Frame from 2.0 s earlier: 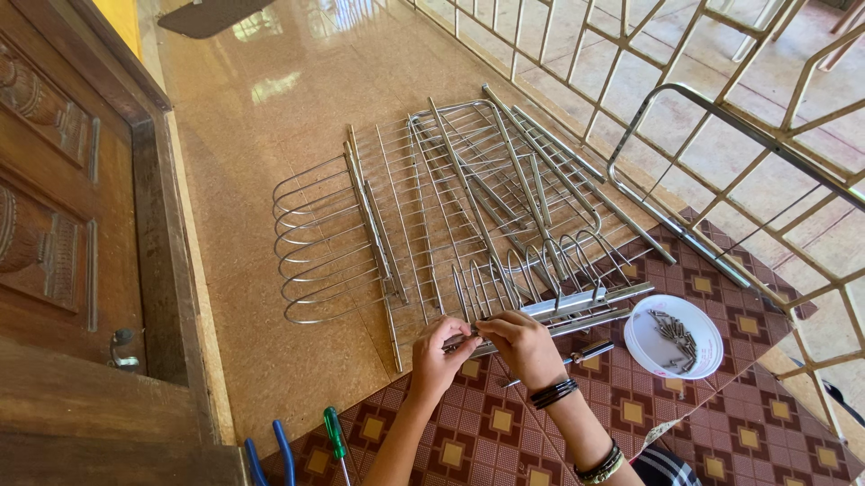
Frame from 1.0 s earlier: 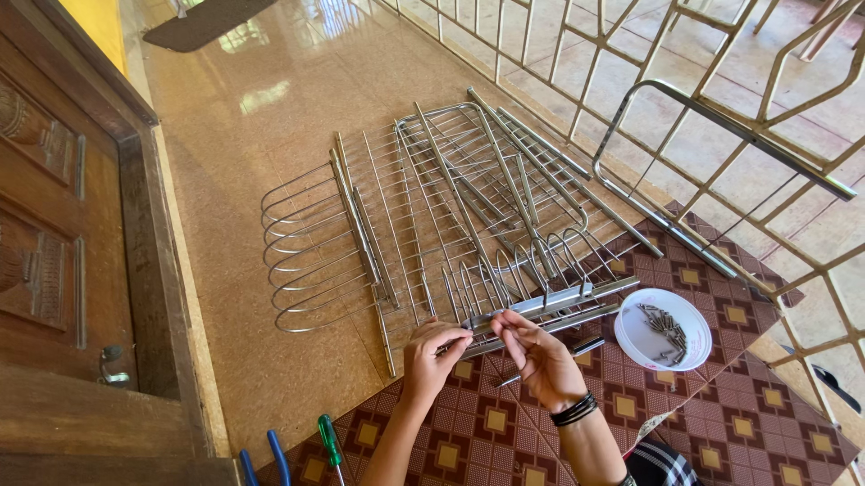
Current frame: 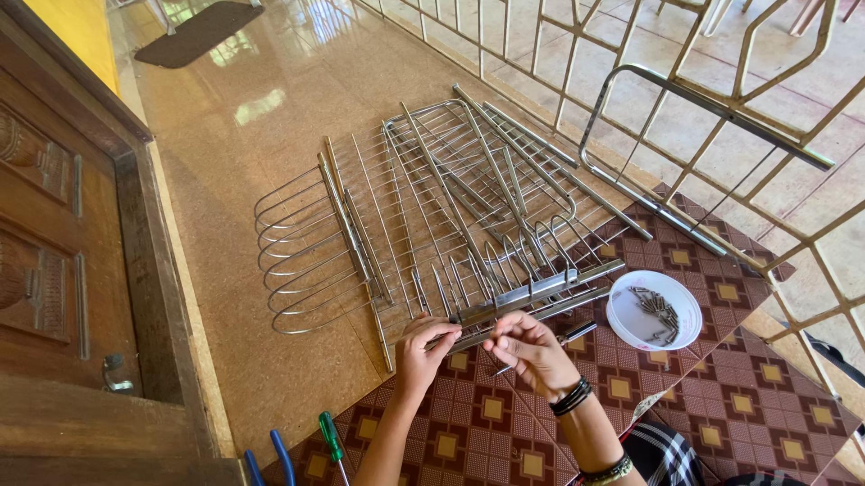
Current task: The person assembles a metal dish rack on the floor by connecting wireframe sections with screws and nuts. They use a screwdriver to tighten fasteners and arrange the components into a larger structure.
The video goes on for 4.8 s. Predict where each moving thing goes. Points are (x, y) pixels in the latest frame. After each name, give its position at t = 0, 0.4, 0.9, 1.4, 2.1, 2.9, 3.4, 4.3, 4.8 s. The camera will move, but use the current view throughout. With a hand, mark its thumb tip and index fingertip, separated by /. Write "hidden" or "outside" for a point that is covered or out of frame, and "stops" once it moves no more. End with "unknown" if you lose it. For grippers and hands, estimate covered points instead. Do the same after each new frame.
dark-handled screwdriver: (568, 337) (568, 337) (568, 337) (568, 337) (568, 337) (568, 337) (568, 337) (555, 337) (553, 348)
small metal nut: (492, 339) (471, 340) (466, 335) (466, 334) (464, 334) hidden hidden hidden hidden
right hand: (503, 339)/(499, 326) (482, 340)/(481, 338) (471, 333)/(471, 332) (473, 332)/(474, 332) (471, 331)/(470, 331) (474, 327)/(459, 335) (508, 331)/(503, 337) (552, 326)/(580, 352) (560, 325)/(559, 337)

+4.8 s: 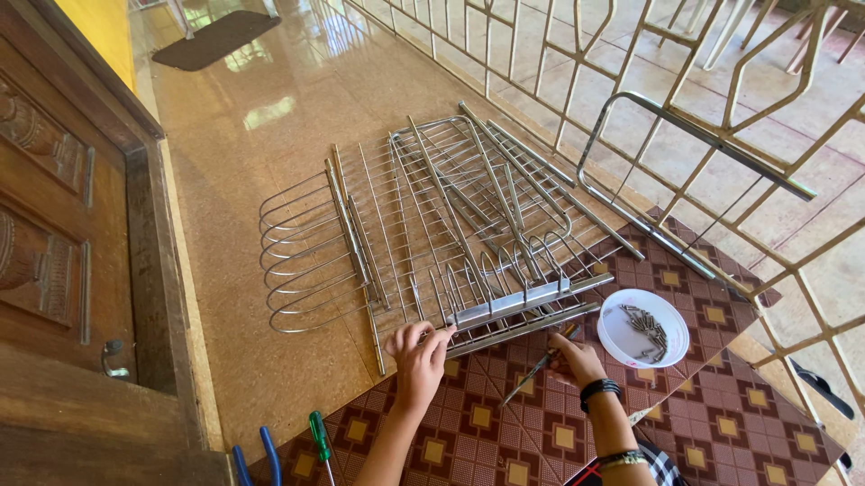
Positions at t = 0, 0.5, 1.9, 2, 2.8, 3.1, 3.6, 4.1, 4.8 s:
steel wire rack section with looped plate holders: (419, 263) (419, 263) (422, 274) stops
dark-handled screwdriver: (545, 359) (490, 321) (507, 353) (510, 364) (518, 382) (522, 384) (530, 333) (482, 329) (455, 330)
left hand: (450, 336)/(450, 332) (454, 335)/(447, 324) (444, 355)/(442, 344) (444, 366)/(444, 353) (466, 386)/(464, 376) stops
right hand: (553, 337)/(552, 349) (493, 334)/(487, 315) (510, 348)/(502, 325) (512, 353)/(506, 337) (515, 377)/(499, 352) (514, 377)/(501, 356) (552, 329)/(522, 314) (513, 310)/(482, 326) (474, 315)/(441, 295)

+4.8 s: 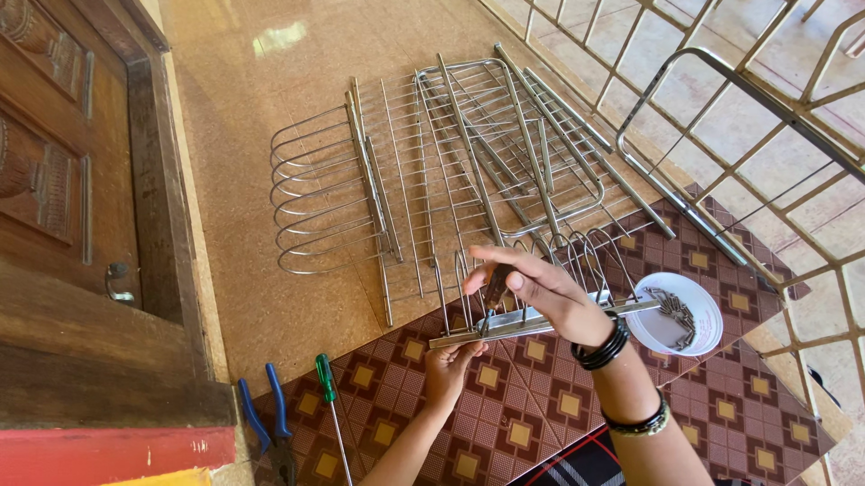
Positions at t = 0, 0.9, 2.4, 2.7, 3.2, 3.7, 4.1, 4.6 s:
right hand: (512, 279)/(475, 254) (495, 291)/(476, 268) (477, 303)/(469, 268) (492, 296)/(474, 255) (478, 304)/(472, 262) (484, 292)/(472, 263) (499, 295)/(478, 264) (473, 299)/(464, 261)

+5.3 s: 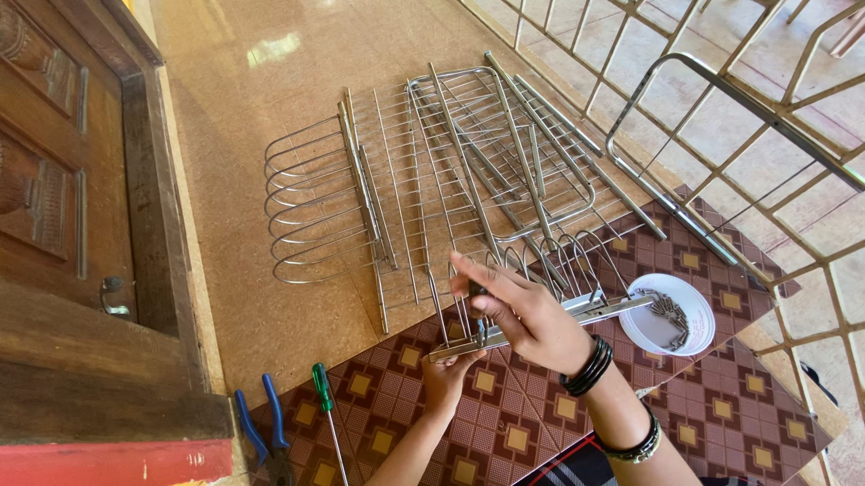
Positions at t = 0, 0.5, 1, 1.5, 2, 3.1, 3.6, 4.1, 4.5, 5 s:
steel wire rack section with looped plate holders: (438, 243) (437, 242) (439, 244) (438, 244) (437, 244) (436, 244) (438, 246) (440, 250) (439, 242) (412, 241)
dark-handled screwdriver: (478, 298) (488, 300) (490, 294) (487, 299) (477, 300) (601, 319) (586, 398) (629, 358) stops
left hand: (480, 351)/(475, 346) (481, 351)/(475, 346) (481, 350)/(476, 347) (482, 351)/(477, 349) (481, 351)/(476, 346) (479, 350)/(475, 343) (470, 345)/(463, 348) (486, 384)/(471, 394) (537, 328)/(538, 299) (474, 334)/(476, 327)
right hand: (475, 305)/(457, 255) (476, 307)/(479, 275) (470, 298)/(487, 262) (484, 291)/(471, 257) (480, 312)/(467, 260) (619, 272)/(608, 254) (481, 416)/(467, 403) (507, 389)/(504, 353) (513, 379)/(519, 347) (489, 370)/(481, 354)

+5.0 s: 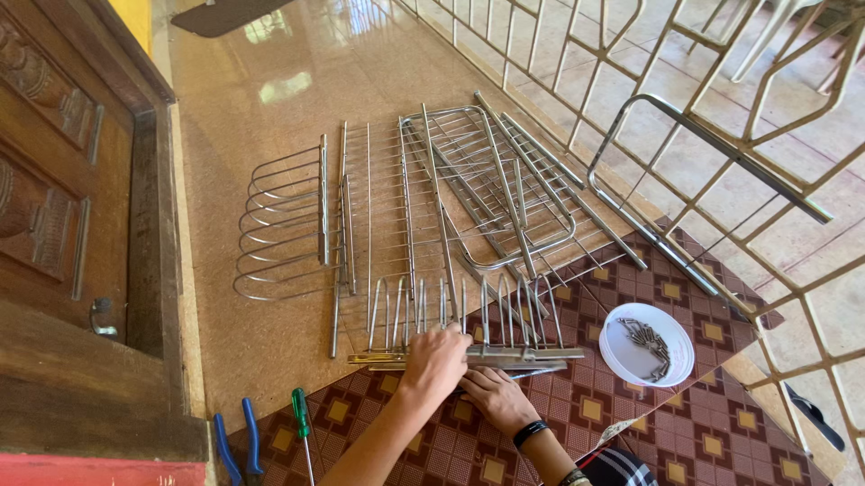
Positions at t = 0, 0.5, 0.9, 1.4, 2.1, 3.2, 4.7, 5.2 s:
white plastic bowl of screws: (646, 346) (646, 346) (646, 346) (646, 346) (634, 331) (598, 343) (612, 323) (617, 332)
left hand: (452, 356)/(455, 349) (458, 355)/(445, 315) (470, 345)/(440, 287) (559, 389)/(560, 378) (609, 354)/(609, 354) (569, 373)/(573, 375) (586, 352)/(592, 352) (584, 366)/(580, 356)
right hand: (469, 393)/(462, 377) (478, 379)/(480, 375) (610, 316)/(614, 314) (645, 336)/(637, 331) (646, 323)/(643, 312) (582, 358)/(586, 357) (603, 342)/(597, 341) (608, 343)/(603, 332)

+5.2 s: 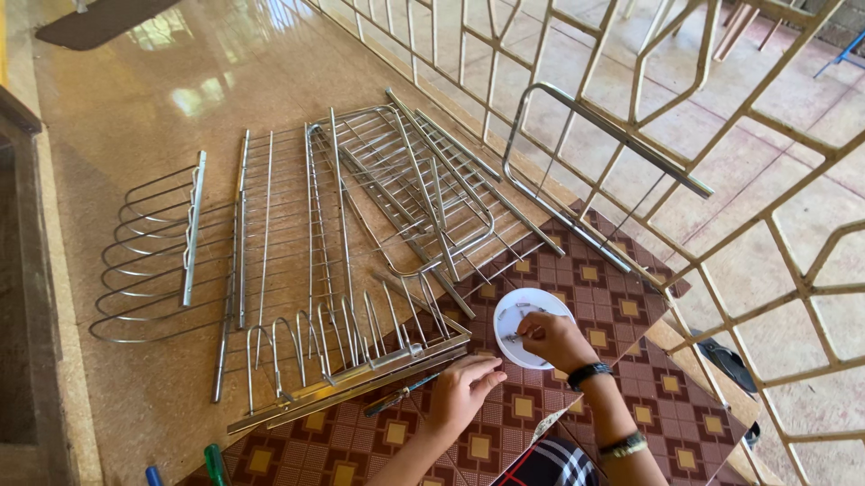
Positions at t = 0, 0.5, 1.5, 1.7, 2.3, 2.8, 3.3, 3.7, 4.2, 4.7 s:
steel wire rack section with looped plate holders: (297, 286) (297, 286) (292, 285) (293, 285) (288, 285) (282, 291) (273, 293) stops
small metal screw: (516, 336) (442, 371) (425, 373) (423, 363) (422, 353) (422, 357) (425, 347) (430, 339) (434, 336) (417, 349)
left hand: (503, 373)/(499, 363) (449, 382)/(446, 372) (421, 385)/(413, 378) (419, 374)/(414, 368) (414, 366)/(412, 357) (412, 369)/(409, 360) (421, 400)/(417, 392) (423, 397)/(419, 387) (419, 388)/(414, 378) (420, 394)/(417, 386)
right hand: (527, 343)/(522, 332) (455, 381)/(442, 366) (435, 374)/(436, 328) (433, 367)/(429, 337) (436, 358)/(429, 339) (438, 361)/(432, 334) (438, 351)/(439, 334) (451, 341)/(446, 320) (443, 338)/(450, 318) (424, 348)/(432, 340)

